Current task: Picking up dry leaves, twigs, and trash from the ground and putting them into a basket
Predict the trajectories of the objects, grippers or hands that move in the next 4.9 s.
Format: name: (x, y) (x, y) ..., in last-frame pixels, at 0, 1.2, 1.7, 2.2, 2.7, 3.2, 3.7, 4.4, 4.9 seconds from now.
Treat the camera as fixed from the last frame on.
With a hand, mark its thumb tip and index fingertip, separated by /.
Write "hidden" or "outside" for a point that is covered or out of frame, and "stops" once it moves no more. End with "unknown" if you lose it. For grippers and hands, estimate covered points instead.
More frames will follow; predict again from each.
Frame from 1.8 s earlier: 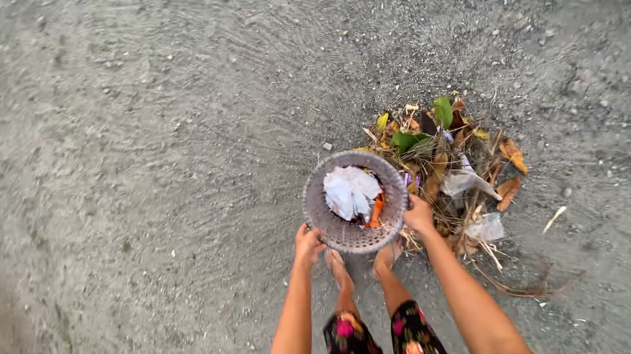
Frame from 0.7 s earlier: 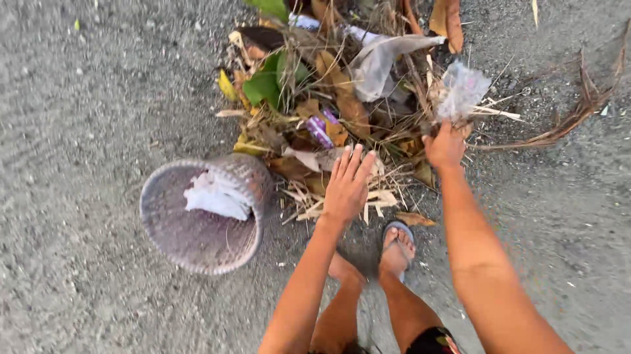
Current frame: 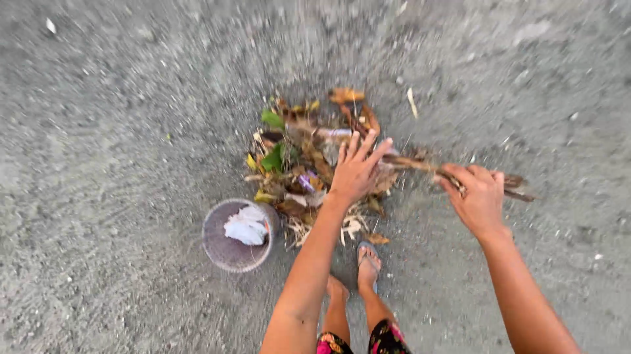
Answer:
dry brown palm frond: (456, 175) (400, 199) (335, 202) (329, 182) (290, 204) (263, 189) (256, 233) (257, 250) (274, 213)
left hand: (380, 169)/(391, 143) (440, 255)/(401, 278) (280, 219)/(280, 245) (248, 193)/(251, 198) (235, 222)/(248, 211) (221, 243)/(222, 232) (198, 243)/(199, 241) (239, 239)/(242, 241) (263, 213)/(253, 206)
right hand: (438, 181)/(442, 171) (406, 150)/(393, 161) (329, 244)/(332, 156) (306, 213)/(338, 200) (223, 224)/(226, 209) (220, 170)/(226, 173) (196, 214)/(201, 221) (225, 256)/(233, 248) (331, 224)/(326, 214)

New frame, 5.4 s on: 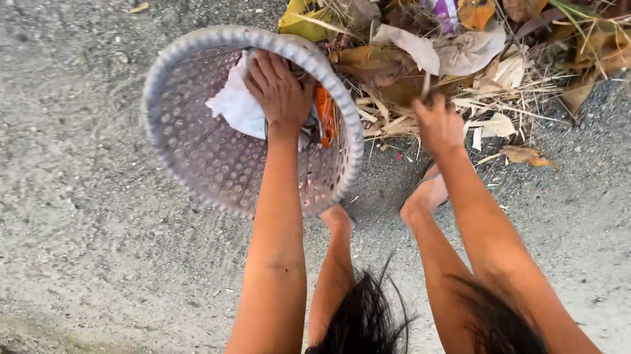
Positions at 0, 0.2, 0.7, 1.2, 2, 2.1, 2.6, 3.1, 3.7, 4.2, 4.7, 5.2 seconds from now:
gray plastic basket: (253, 120) (253, 120) (276, 118) (253, 148) (237, 163) stops
dry brown palm frond: (304, 93) (302, 65) (307, 77) (307, 77) hidden hidden hidden hidden hidden hidden hidden hidden
bunch of pale straw: (434, 110) (447, 105) (518, 168) (238, 182) (257, 128) (257, 128) (257, 128) (257, 128) (257, 128) hidden hidden hidden
bunch of yellow, brown and pale leaves: (419, 61) (419, 61) (419, 61) (419, 61) (419, 61) (419, 61) (417, 42) (442, 174) (213, 191) (269, 125) (257, 122) (263, 145)
left hand: (312, 77)/(269, 52) (321, 95)/(268, 56) (241, 185)/(195, 167) (231, 206)/(177, 193) (335, 160)/(299, 120) (369, 143)/(357, 106) (412, 172)/(421, 156) (484, 271)/(429, 158) (243, 198)/(174, 186) (297, 150)/(268, 109) (279, 143)/(265, 111) (340, 150)/(346, 112)
right hand: (425, 118)/(416, 99) (461, 89)/(452, 73) (599, 145)/(611, 129) (288, 163)/(287, 150) (501, 99)/(492, 88) (507, 103)/(501, 94) (459, 50)/(447, 33) (546, 188)/(500, 165) (292, 183)/(232, 158) (306, 127)/(267, 110) (273, 169)/(256, 141) (480, 1)/outside

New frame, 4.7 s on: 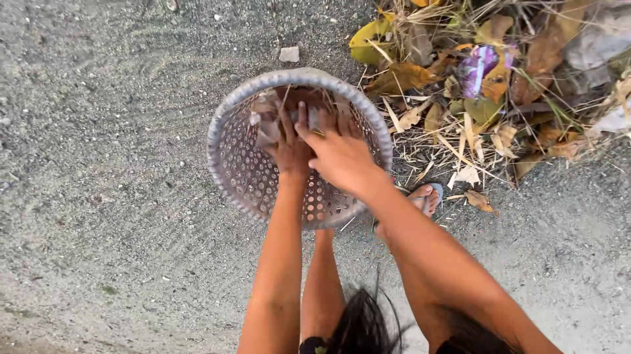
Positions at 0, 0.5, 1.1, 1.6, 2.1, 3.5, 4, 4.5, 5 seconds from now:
bunch of yellow, brown and pale leaves: (301, 116) (312, 139) (312, 139) (312, 139) hidden hidden hidden hidden hidden
bunch of brown leaves, dry grass and purple wrapper: (513, 67) (513, 67) (558, 51) outside (307, 129) hidden hidden hidden (364, 68)
left hand: (302, 139)/(300, 107) (411, 163)/(439, 136) (414, 149)/(443, 119) outside (294, 207)/(263, 177) outside (495, 53)/outside outside outside
right hand: (311, 163)/(300, 133) (498, 82)/(557, 31) (516, 104)/(540, 86) outside (331, 146)/(334, 135) outside (559, 68)/outside (347, 22)/(345, 11) (498, 3)/outside

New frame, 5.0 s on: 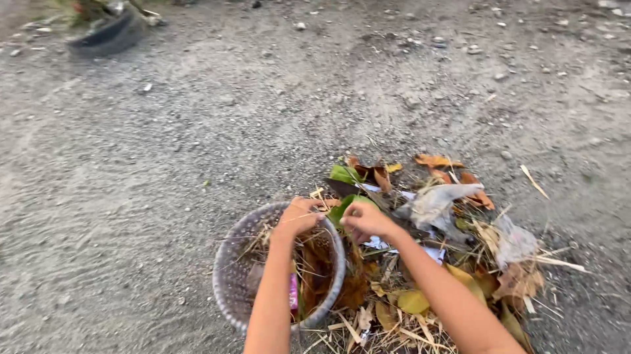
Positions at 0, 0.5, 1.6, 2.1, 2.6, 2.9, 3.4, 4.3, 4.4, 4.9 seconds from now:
bunch of brown leaves, dry grass and purple wrapper: (301, 280) (296, 281) (277, 308) (277, 308) (277, 308) (277, 308) hidden hidden hidden hidden
bunch of green leaves and dark bark: (350, 200) (359, 205) (259, 195) (250, 223) (294, 262) (306, 264) (274, 276) stops
bunch of whitish plastic and paper: (436, 208) (436, 208) (436, 208) (436, 208) (436, 208) (436, 208) (436, 208) (419, 187) (406, 180) (308, 239)
left hand: (323, 217)/(322, 206) (301, 273)/(283, 231) (281, 258)/(254, 263) (223, 252)/(252, 232) (277, 255)/(274, 242) (282, 274)/(278, 231) (375, 251)/(366, 199) (339, 240)/(321, 194) (329, 236)/(306, 191) (312, 232)/(297, 190)
right hand: (345, 220)/(348, 216) (370, 243)/(366, 228) (282, 242)/(282, 231) (290, 258)/(296, 256) (302, 261)/(287, 235) (320, 290)/(292, 256) (390, 191)/(398, 169) (440, 195)/(432, 183) (431, 185)/(422, 177) (295, 261)/(292, 258)

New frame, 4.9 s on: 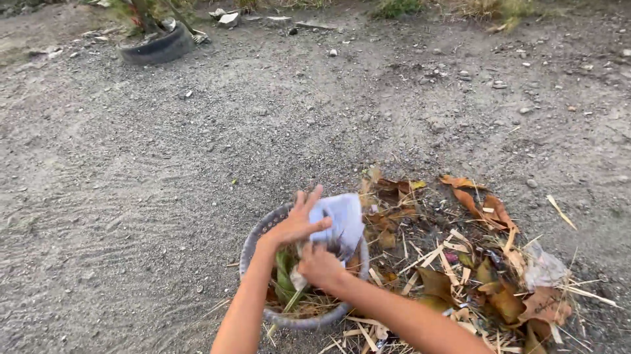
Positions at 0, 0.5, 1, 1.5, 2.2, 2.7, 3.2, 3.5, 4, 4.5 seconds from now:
bunch of whitish plastic and paper: (330, 231) (322, 248) (324, 225) stops
bunch of dry leaves with printed wrapper: (389, 206) (389, 206) (389, 206) (389, 206) (383, 197) (389, 231) (415, 221) (355, 218) (327, 256) (313, 246)
left hand: (336, 222)/(323, 188) (346, 272)/(339, 253) (358, 228)/(353, 227) (368, 225)/(383, 200) (369, 221)/(371, 192) (370, 224)/(372, 193) (367, 212)/(379, 183) (297, 254)/(287, 198) (323, 327)/(320, 247) (346, 301)/(364, 255)
right hand: (310, 260)/(308, 257) (361, 276)/(344, 262) (496, 220)/(515, 207) (378, 203)/(380, 188) (371, 191)/(377, 181) (377, 257)/(373, 231) (424, 233)/(415, 207) (362, 234)/(345, 205) (318, 291)/(295, 262) (376, 251)/(361, 215)

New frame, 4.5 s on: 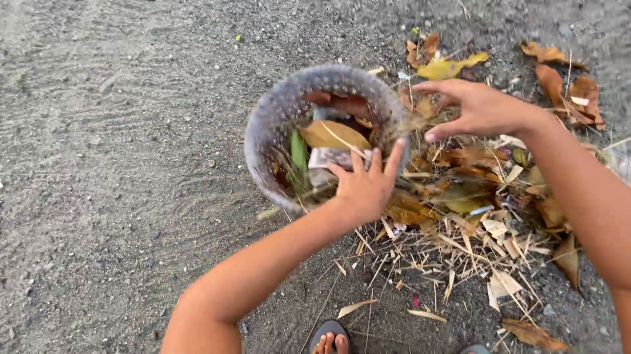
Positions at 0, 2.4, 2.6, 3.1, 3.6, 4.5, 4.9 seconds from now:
large bunch of dry leaves, straw and plastic: (468, 197) (464, 154) (463, 155) (470, 150) (465, 147) (451, 145) (475, 129)
left hand: (371, 192)/(403, 140) (469, 216)/(491, 217) (472, 180)/(475, 174) (461, 278)/(491, 282) (463, 223)/(479, 225) (456, 122)/(423, 116) (508, 114)/(480, 124)
right hand: (424, 137)/(409, 85) (597, 269)/(629, 282) (503, 228)/(530, 229) (607, 211)/outside (597, 223)/(626, 224) (484, 136)/(516, 141) (496, 115)/(481, 117)

